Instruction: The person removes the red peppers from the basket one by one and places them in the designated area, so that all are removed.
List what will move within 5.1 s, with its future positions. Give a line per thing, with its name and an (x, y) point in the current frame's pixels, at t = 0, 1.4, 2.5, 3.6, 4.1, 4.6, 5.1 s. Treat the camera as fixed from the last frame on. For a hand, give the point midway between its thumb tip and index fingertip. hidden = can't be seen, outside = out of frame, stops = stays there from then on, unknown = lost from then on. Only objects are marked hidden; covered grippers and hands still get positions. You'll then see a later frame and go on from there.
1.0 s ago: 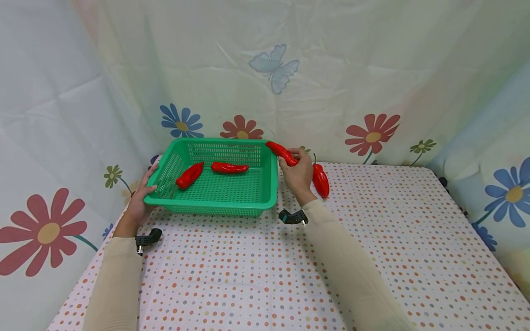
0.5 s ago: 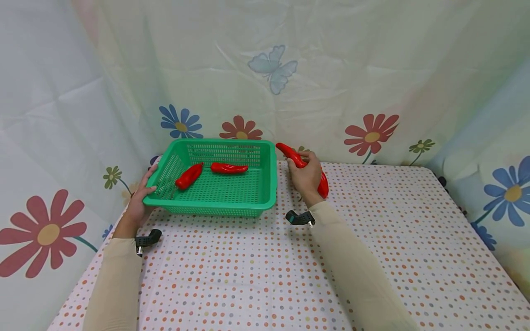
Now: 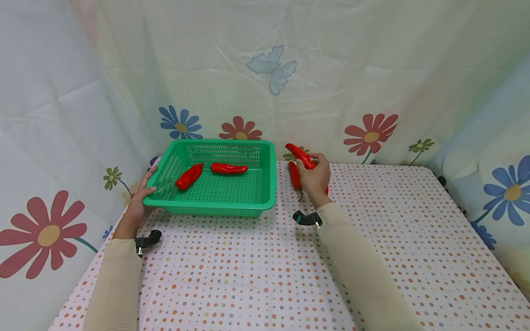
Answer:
red pepper: (301, 156) (327, 161) (342, 171) (344, 177) (340, 180) stops
right hand: (316, 157) (341, 162) (359, 173) (360, 180) (357, 181) (345, 170) (300, 165)

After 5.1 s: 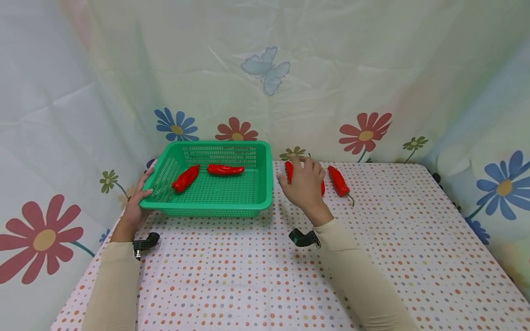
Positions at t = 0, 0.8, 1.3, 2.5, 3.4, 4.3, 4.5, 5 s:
red pepper: (225, 170) (225, 170) (225, 170) (227, 172) (231, 176) (226, 187) stops
right hand: (296, 165) (250, 171) (245, 162) (248, 181) (250, 178) (243, 183) stops

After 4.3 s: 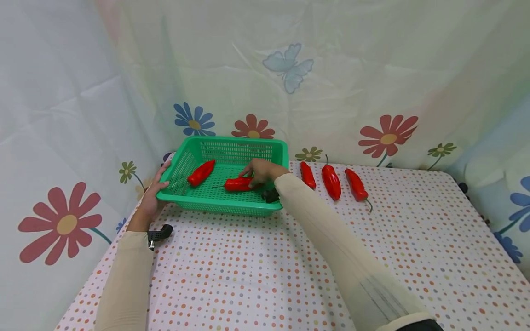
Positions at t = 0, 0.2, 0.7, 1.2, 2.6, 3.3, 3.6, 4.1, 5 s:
red pepper: (240, 185) (241, 186) (240, 186) (238, 183) (236, 170) (236, 163) (240, 159) (243, 155) hidden
right hand: (257, 182) (257, 183) (256, 183) (254, 180) (251, 169) (252, 162) (254, 160) (257, 156) unknown

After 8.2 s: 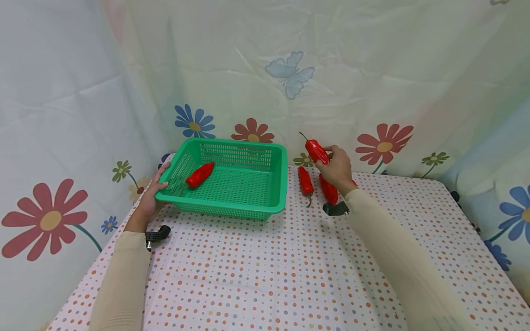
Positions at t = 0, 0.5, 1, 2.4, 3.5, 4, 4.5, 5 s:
red pepper: (317, 153) (327, 156) (341, 158) (370, 179) (373, 185) stops
right hand: (334, 156) (344, 158) (357, 162) (386, 185) (391, 192) (388, 175) (344, 164) (287, 169)

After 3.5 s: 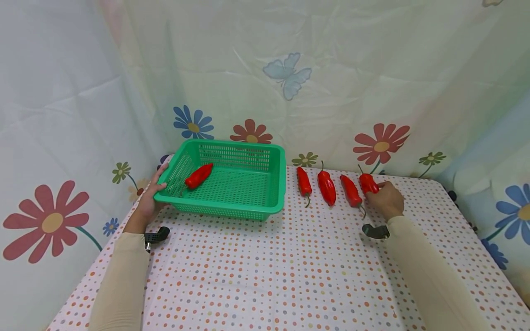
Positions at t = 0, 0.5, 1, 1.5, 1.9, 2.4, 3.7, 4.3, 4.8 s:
right hand: (388, 192) (385, 175) (341, 164) (285, 170) (249, 180) (227, 181) (194, 188) (203, 190) (201, 186)

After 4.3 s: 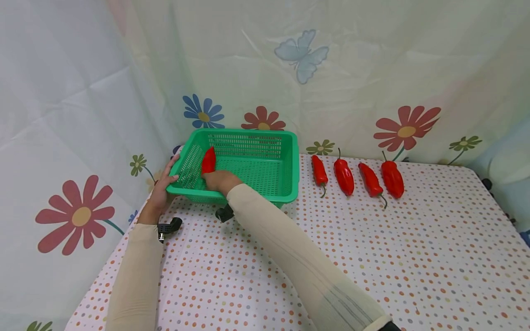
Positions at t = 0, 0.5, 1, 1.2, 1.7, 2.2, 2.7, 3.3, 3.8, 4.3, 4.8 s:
red pepper: (209, 163) (210, 161) (216, 164) (215, 163) (210, 176) (210, 177) (208, 175) (204, 167) (207, 161) (215, 158) (225, 156)
right hand: (215, 182) (213, 178) (220, 176) (225, 175) (229, 181) (230, 175) (227, 180) (221, 169) (221, 162) (229, 159) (238, 157)

